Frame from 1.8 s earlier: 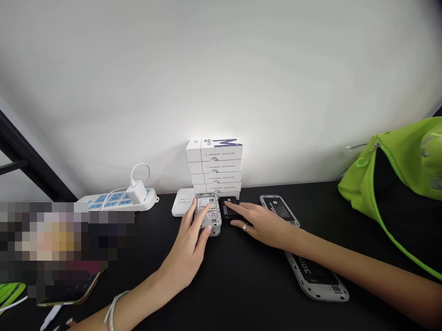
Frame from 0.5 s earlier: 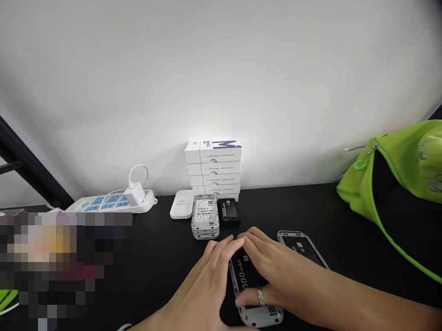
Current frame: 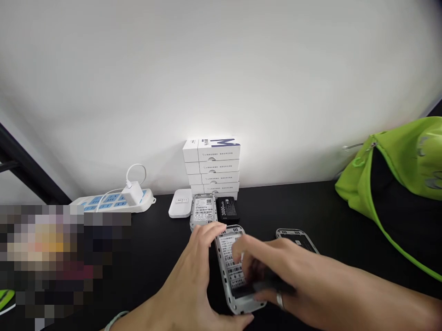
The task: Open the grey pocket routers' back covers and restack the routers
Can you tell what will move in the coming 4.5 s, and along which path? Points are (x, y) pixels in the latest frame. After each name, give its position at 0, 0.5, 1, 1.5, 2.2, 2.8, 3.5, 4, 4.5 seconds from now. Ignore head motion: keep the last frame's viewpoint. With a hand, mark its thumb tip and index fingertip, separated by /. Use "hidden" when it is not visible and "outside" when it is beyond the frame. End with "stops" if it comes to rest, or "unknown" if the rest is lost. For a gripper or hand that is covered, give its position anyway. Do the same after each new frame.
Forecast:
grey pocket router: (236, 268) (206, 212) (205, 206) (203, 206) (203, 206) (203, 206) hidden hidden hidden
grey pocket router: (298, 244) (298, 244) (298, 244) (291, 268) (249, 284) (246, 277) (204, 203) stops
black 3000mAh battery: (261, 283) (232, 208) (228, 207) (227, 206) (227, 206) (227, 206) hidden hidden hidden
black 3000mAh battery: (300, 244) (300, 244) (300, 244) (292, 265) (251, 284) (259, 290) (233, 203) (231, 204) (228, 205)
left hand: (243, 310)/(226, 228) (207, 228)/(204, 204) (201, 222)/(200, 203) (201, 227)/(195, 199) outside/(235, 239) (254, 327)/(232, 236) (203, 220)/(199, 199) (202, 219)/(195, 196) (202, 220)/(193, 195)
right hand: (260, 297)/(247, 266) (230, 219)/(232, 208) (236, 231)/(229, 202) (314, 318)/(267, 236) (242, 323)/(253, 277) (270, 306)/(252, 279) (230, 195)/(235, 193) (236, 218)/(228, 207) (235, 214)/(229, 202)

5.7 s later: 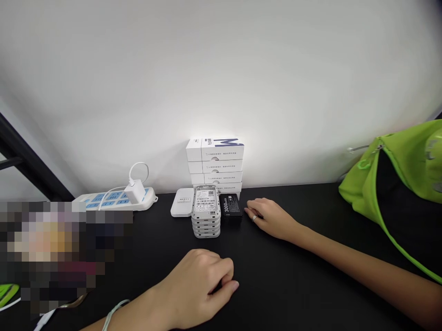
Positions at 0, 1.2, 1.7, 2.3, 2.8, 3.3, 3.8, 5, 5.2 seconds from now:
grey pocket router: (206, 201) (206, 201) (206, 201) (206, 201) (206, 201) (206, 201) (206, 201) (251, 241) (249, 255)
left hand: (232, 281)/(219, 290) (230, 284)/(219, 289) (232, 283)/(220, 289) (230, 285)/(218, 290) (231, 284)/(220, 290) (231, 284)/(220, 290) (230, 284)/(219, 290) (239, 294)/(216, 290) (241, 301)/(217, 287)
right hand: (248, 209)/(260, 216) (248, 210)/(259, 216) (248, 210)/(259, 217) (248, 211)/(259, 217) (248, 211)/(260, 218) (247, 211)/(259, 217) (247, 211)/(260, 218) (255, 230)/(271, 233) (255, 243)/(270, 245)

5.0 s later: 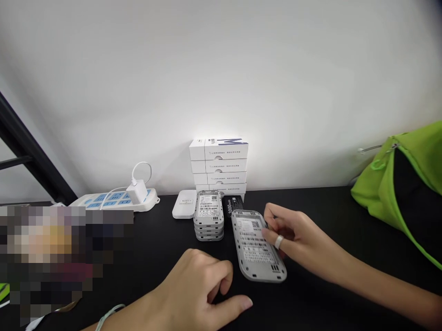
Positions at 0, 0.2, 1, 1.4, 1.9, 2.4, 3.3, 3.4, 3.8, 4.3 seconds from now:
grey pocket router: (257, 246) (256, 261) (248, 261) (249, 263) (249, 262) (249, 263) (261, 216) (261, 217) (261, 217) (266, 227)
black 3000mAh battery: (233, 203) (233, 203) (238, 209) (251, 235) (248, 256) (248, 258) (261, 213) (261, 214) (261, 215) hidden
left hand: (245, 303)/(219, 298) (247, 312)/(220, 294) (247, 309)/(220, 294) (245, 303)/(219, 292) (244, 302)/(219, 292) (243, 301)/(219, 292) (238, 281)/(217, 294) (233, 272)/(215, 292) stops
right hand: (262, 232)/(279, 234) (262, 246)/(279, 249) (239, 205)/(250, 200) (252, 231)/(249, 216) (247, 259)/(244, 235) (259, 316)/(235, 235) (264, 234)/(269, 209) (265, 236)/(267, 210) (267, 238)/(267, 210) (222, 203)/(235, 199)

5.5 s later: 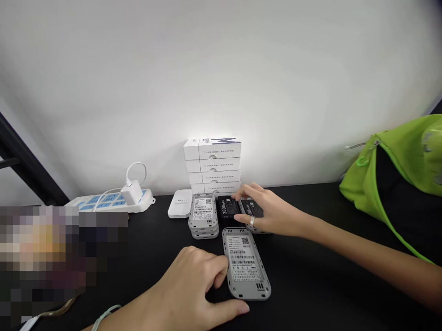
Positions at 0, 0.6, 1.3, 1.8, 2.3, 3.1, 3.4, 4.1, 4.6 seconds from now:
grey pocket router: (245, 263) (245, 264) (246, 262) (245, 262) (246, 263) (282, 211) stops
grey pocket router: (203, 211) (203, 211) (203, 211) (203, 211) (203, 211) (203, 211) (203, 211) (205, 210) (246, 255)
black 3000mAh battery: (230, 207) (236, 212) (245, 255) (245, 258) (245, 260) (282, 209) stops
left hand: (242, 312)/(213, 291) (243, 308)/(214, 291) (241, 307)/(213, 290) (239, 307)/(213, 290) (241, 309)/(214, 291) (243, 299)/(212, 290) (240, 296)/(212, 292) (237, 285)/(211, 291) (243, 304)/(208, 294)
right hand: (238, 220)/(239, 207) (234, 227)/(231, 195) (250, 283)/(241, 233) (251, 301)/(237, 241) (253, 315)/(232, 248) (295, 232)/(275, 200) (292, 234)/(273, 204) (213, 210)/(222, 205) (259, 251)/(271, 246)

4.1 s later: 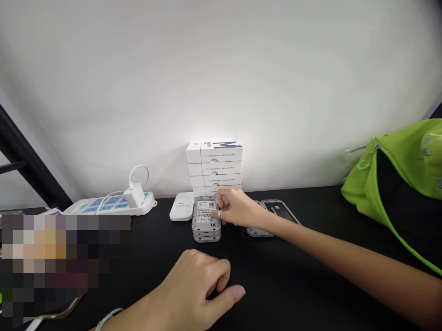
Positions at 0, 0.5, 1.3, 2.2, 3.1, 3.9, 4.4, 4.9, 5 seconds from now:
grey pocket router: (207, 213) (248, 258) (246, 267) (246, 267) (243, 262) (244, 267) (281, 270) (320, 273) (320, 273)
black 3000mAh battery: (230, 211) (230, 211) (234, 213) (245, 260) (242, 256) (244, 261) (278, 264) (319, 268) (319, 268)
left hand: (239, 288)/(214, 294) (245, 308)/(210, 297) (243, 313)/(213, 297) (242, 310)/(213, 294) (241, 301)/(212, 293) (242, 287)/(213, 295) (241, 288)/(213, 295) (240, 287)/(214, 294) (234, 280)/(213, 292)
right hand: (214, 213)/(223, 208) (260, 254)/(272, 249) (234, 228)/(237, 205) (255, 286)/(248, 240) (249, 277)/(247, 246) (258, 322)/(235, 249) unknown

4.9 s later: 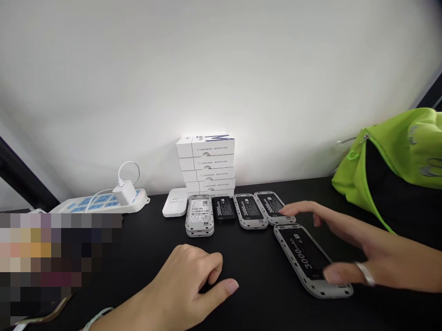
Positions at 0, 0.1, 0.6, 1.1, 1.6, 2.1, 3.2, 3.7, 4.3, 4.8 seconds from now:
grey pocket router: (200, 213) (200, 213) (197, 219) (241, 247) (238, 259) (238, 261) (237, 260) (260, 278) (273, 266) (273, 266)
black 3000mAh battery: (223, 208) (223, 208) (223, 208) (223, 208) (223, 208) (226, 212) (236, 255) (260, 273) (270, 258) (270, 258)
left hand: (232, 280)/(206, 289) (227, 273)/(205, 287) (219, 270)/(203, 287) (233, 291)/(202, 293) (234, 303)/(203, 290) (237, 305)/(204, 290) (229, 298)/(206, 289) (232, 283)/(205, 291) (224, 267)/(204, 287) (219, 263)/(201, 285)
right hand: (307, 257)/(286, 212) (285, 249)/(266, 213) (198, 247)/(195, 201) (252, 287)/(232, 211) (235, 235)/(227, 208) (225, 224)/(221, 198) (245, 316)/(225, 243) outside/(231, 253) (249, 278)/(231, 235) (197, 251)/(191, 202)

